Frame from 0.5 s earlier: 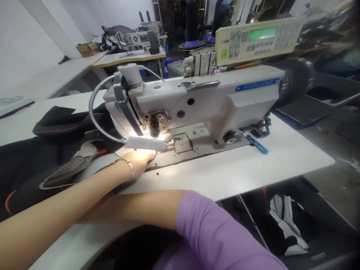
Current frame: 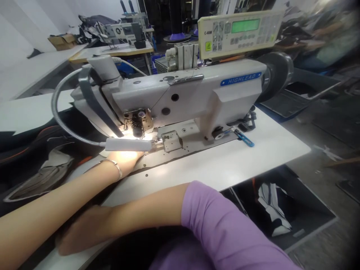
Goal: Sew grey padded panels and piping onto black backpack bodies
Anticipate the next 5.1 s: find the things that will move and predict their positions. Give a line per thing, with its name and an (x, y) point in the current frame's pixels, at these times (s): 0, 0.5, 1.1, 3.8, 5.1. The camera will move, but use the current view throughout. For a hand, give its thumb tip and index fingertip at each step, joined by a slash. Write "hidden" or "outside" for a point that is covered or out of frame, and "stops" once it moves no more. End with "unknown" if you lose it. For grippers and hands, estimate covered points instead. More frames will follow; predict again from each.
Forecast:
black fabric backpack body with grey panels and orange piping: (42, 176) (51, 186) (31, 215) outside (51, 230)
left hand: (140, 150)/(143, 151) (134, 162)/(144, 152) (137, 163)/(144, 157) (117, 217)/(130, 211) (128, 187)/(144, 169)

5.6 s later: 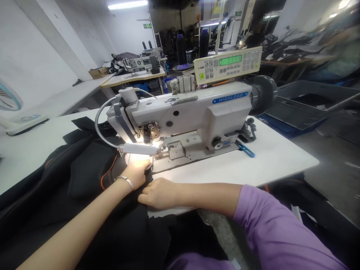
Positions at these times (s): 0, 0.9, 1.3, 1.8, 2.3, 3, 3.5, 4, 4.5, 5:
black fabric backpack body with grey panels and orange piping: (84, 201) (52, 264) (64, 242) (74, 206) (84, 205) (81, 205) (75, 216) (85, 201) (88, 194) (94, 184)
right hand: (147, 197)/(150, 201) (151, 217)/(153, 218) (150, 203)/(150, 204) (151, 195)/(151, 198) (149, 187)/(151, 190) (144, 188)/(145, 178) (151, 193)/(149, 193) (151, 188)/(150, 190) (152, 185)/(151, 186) (152, 182)/(154, 185)

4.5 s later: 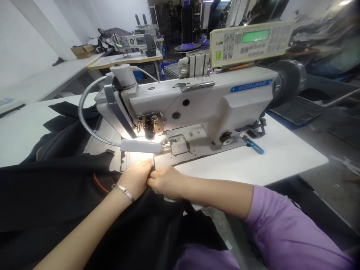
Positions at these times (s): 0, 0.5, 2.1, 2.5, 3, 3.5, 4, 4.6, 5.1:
black fabric backpack body with grey panels and orange piping: (79, 199) (87, 186) (66, 200) (76, 188) (74, 185) (65, 200) (67, 203) (81, 172) (64, 177)
left hand: (145, 173)/(153, 168) (145, 166)/(152, 161) (148, 184)/(155, 180) (146, 173)/(153, 171) (148, 163)/(152, 161) (147, 170)/(147, 171) (151, 174)/(155, 170) (148, 167)/(154, 162) (152, 161)/(155, 160)
right hand: (154, 184)/(154, 185) (154, 181)/(156, 184) (162, 195)/(160, 194) (158, 181)/(157, 183) (156, 174)/(155, 170) (162, 166)/(160, 166) (166, 173)/(163, 174) (161, 168)/(158, 168) (157, 162)/(156, 160)

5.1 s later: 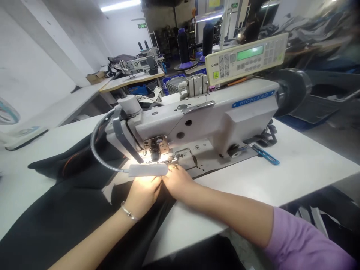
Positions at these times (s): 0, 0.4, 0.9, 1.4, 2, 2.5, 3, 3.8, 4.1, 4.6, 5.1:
black fabric backpack body with grey panels and orange piping: (76, 206) (81, 219) (93, 208) (92, 188) (80, 193) (83, 206) (92, 177) (89, 175) (89, 179) (100, 153) (90, 177)
right hand: (164, 181)/(163, 179) (167, 184)/(167, 182) (167, 185)/(167, 182) (163, 181)/(161, 179) (160, 184)/(161, 178) (163, 189)/(162, 182) (156, 198)/(156, 187) (154, 204)/(151, 191) (155, 203)/(152, 191) (138, 206)/(144, 183) (140, 205)/(144, 194)

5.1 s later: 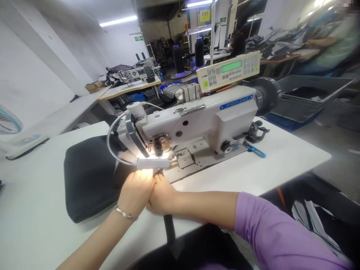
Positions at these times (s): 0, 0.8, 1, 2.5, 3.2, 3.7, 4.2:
black fabric backpack body with grey panels and orange piping: (101, 174) (103, 176) (100, 176) (97, 180) (97, 173) stops
left hand: (152, 180)/(151, 177) (158, 174)/(158, 177) (159, 172)/(160, 173) (154, 179)/(163, 174) (153, 173)/(159, 168) (155, 172)/(161, 166) unknown
right hand: (146, 199)/(148, 190) (145, 200)/(145, 188) (145, 201)/(144, 188) (165, 184)/(164, 180) (161, 182)/(158, 174) (162, 180)/(157, 174) (162, 179)/(161, 176)

